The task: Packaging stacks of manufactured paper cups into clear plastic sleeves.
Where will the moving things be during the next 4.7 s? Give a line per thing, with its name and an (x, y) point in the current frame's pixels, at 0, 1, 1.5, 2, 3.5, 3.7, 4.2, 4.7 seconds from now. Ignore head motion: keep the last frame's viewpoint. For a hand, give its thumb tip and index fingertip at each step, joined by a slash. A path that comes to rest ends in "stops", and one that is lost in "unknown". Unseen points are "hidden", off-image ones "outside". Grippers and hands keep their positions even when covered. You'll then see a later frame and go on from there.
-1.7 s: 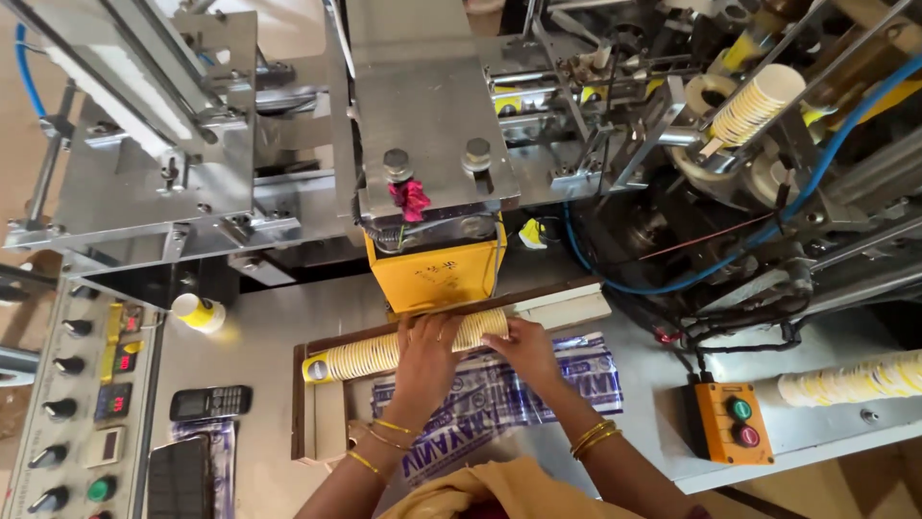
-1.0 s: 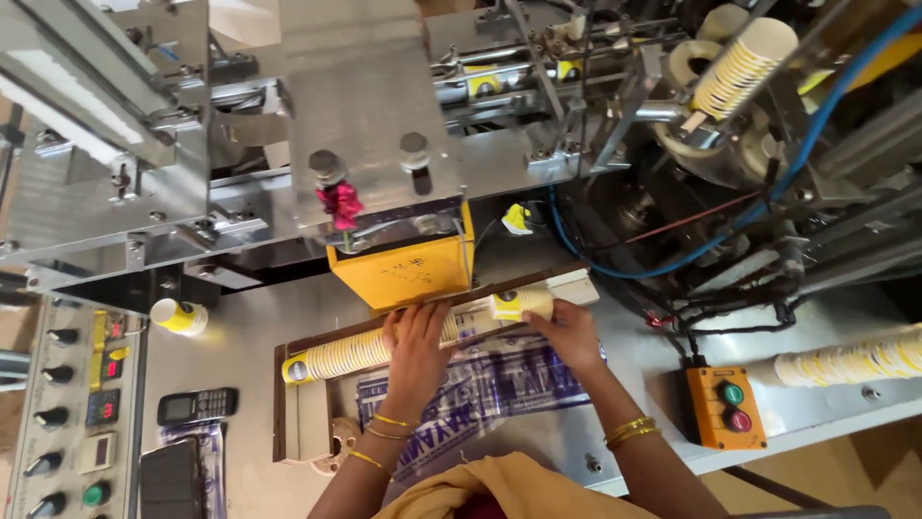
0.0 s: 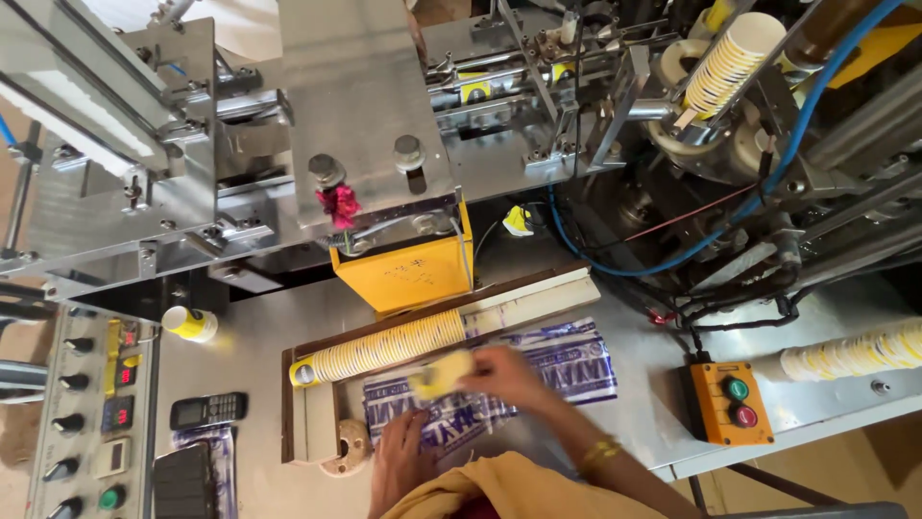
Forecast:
long stack of yellow paper cups: (377, 349) (377, 349) (377, 349) (377, 349) (377, 349) (377, 349) (377, 349) (392, 337)
short stack of yellow paper cups: (442, 375) (370, 395) stops
clear plastic sleeve with purple print: (490, 389) (374, 395) (385, 388) (462, 398) (516, 447) (504, 451) (509, 421) (488, 356)
right hand: (461, 388)/(459, 372) (560, 376)/(564, 362) (577, 331)/(578, 323) (593, 357)/(608, 335) (545, 459)/(545, 468) (539, 450)/(546, 453) (562, 359)/(549, 354) (493, 293)/(491, 304)

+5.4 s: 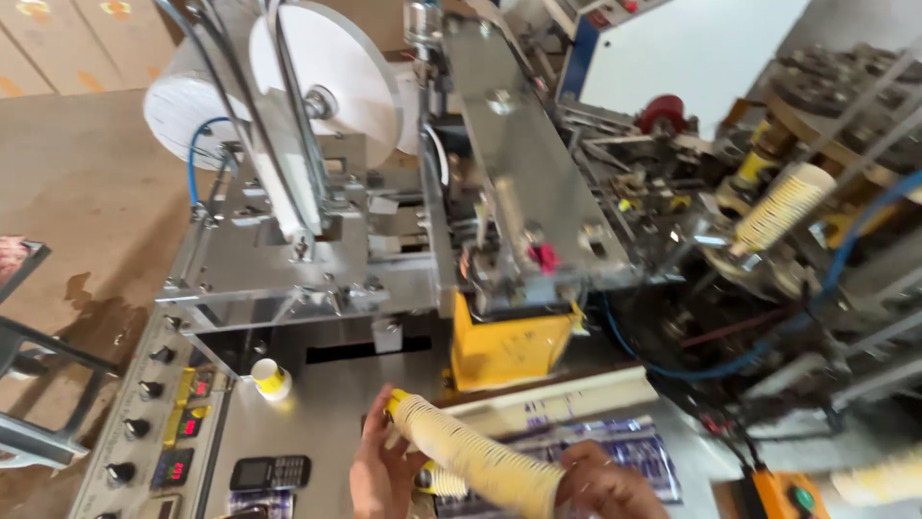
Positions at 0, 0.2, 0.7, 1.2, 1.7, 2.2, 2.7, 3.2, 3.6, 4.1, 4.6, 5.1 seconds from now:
long stack of yellow paper cups: (473, 454) (465, 496) outside outside outside outside outside outside outside outside outside outside
clear plastic sleeve with purple print: (576, 483) (594, 495) outside outside outside outside outside outside outside outside outside outside
left hand: (390, 422)/(394, 390) (438, 432)/(445, 408) (598, 506)/(606, 468) outside outside outside outside outside outside outside outside outside
right hand: (585, 495)/(587, 508) outside (684, 482)/(691, 470) outside outside outside outside outside outside outside outside outside

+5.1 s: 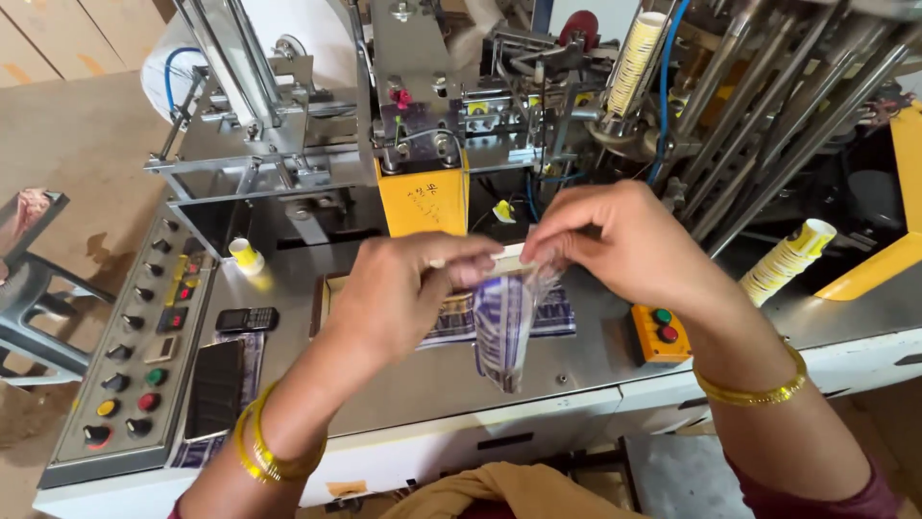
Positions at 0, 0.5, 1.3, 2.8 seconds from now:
long stack of yellow paper cups: (503, 329) (463, 340) (493, 337) (488, 361)
clear plastic sleeve with purple print: (504, 321) (464, 335) (493, 329) (491, 343)
left hand: (467, 272)/(488, 245) (453, 333)/(476, 315) (443, 295)/(468, 279) (479, 252)/(480, 231)
right hand: (543, 249)/(525, 244) (513, 302)/(508, 295) (533, 244)/(513, 244) (495, 252)/(488, 233)

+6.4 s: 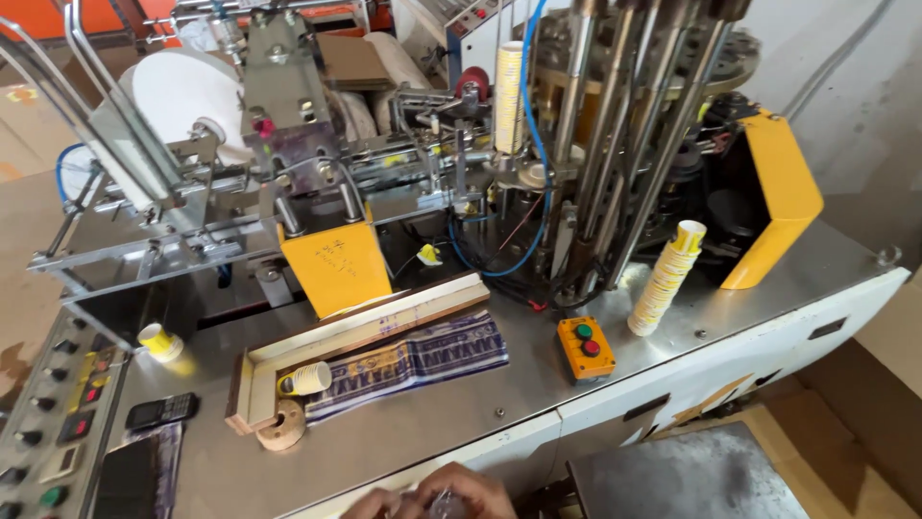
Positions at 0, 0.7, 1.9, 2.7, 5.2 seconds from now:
long stack of yellow paper cups: (448, 506) outside outside outside hidden
clear plastic sleeve with purple print: (448, 503) outside outside outside hidden
right hand: (435, 511)/(428, 502) outside/(420, 501) (405, 514)/(408, 517) outside unknown

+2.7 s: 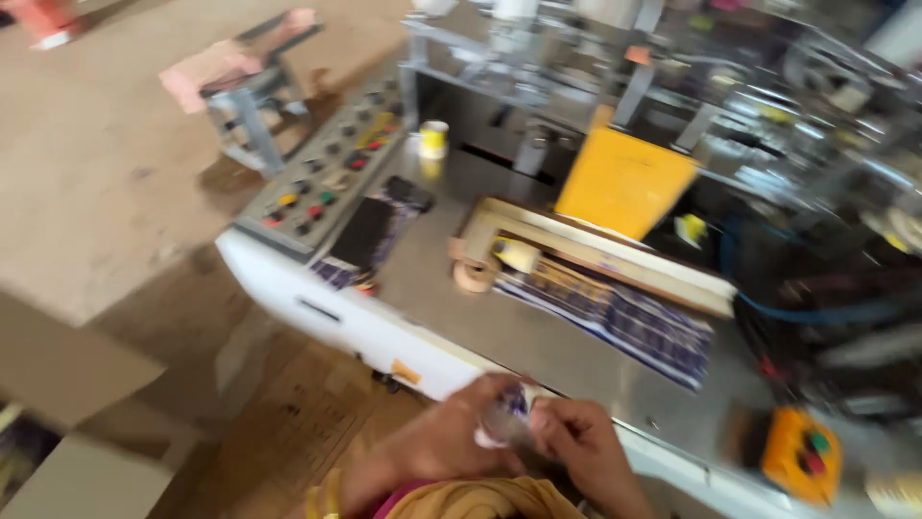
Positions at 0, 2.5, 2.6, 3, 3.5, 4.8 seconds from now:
short stack of yellow paper cups: (516, 255) hidden hidden hidden hidden (509, 206)
tall stack of yellow paper cups: outside outside outside outside hidden (580, 234)
left hand: (512, 438)/(521, 381) (859, 248)/(872, 230) outside outside unknown

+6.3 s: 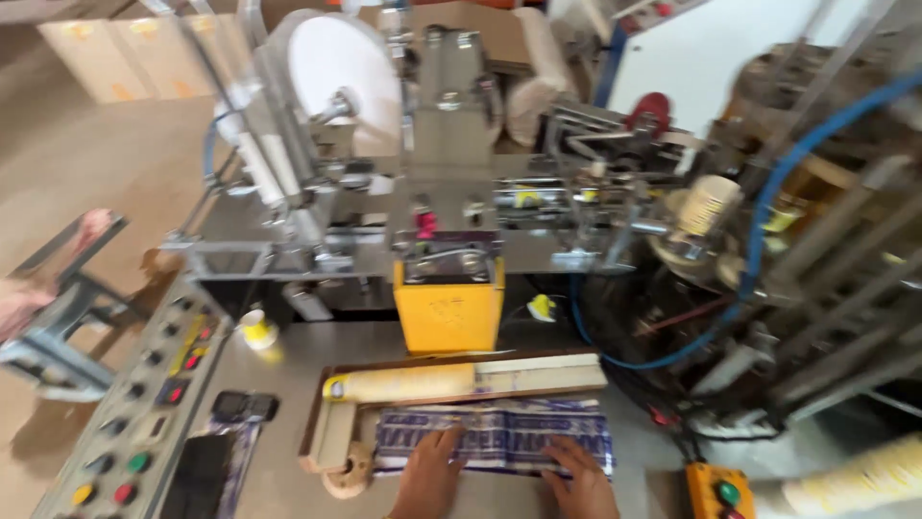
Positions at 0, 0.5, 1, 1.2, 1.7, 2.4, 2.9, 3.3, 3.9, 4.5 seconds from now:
small stack of yellow paper cups: (706, 206) (701, 189) (637, 279) (613, 311) (559, 387) (479, 378) (491, 376) (485, 431) (404, 411) (404, 411)
left hand: (462, 463)/(460, 427) (723, 195)/(696, 116) (802, 27)/outside (770, 113)/(795, 13) (531, 372)/(516, 307) (477, 392)/(473, 357) (479, 384)/(473, 355) (462, 393)/(461, 351) (435, 480)/(445, 460) (455, 434)/(455, 424)
right hand: (546, 474)/(548, 449) outside/(586, 510) unknown

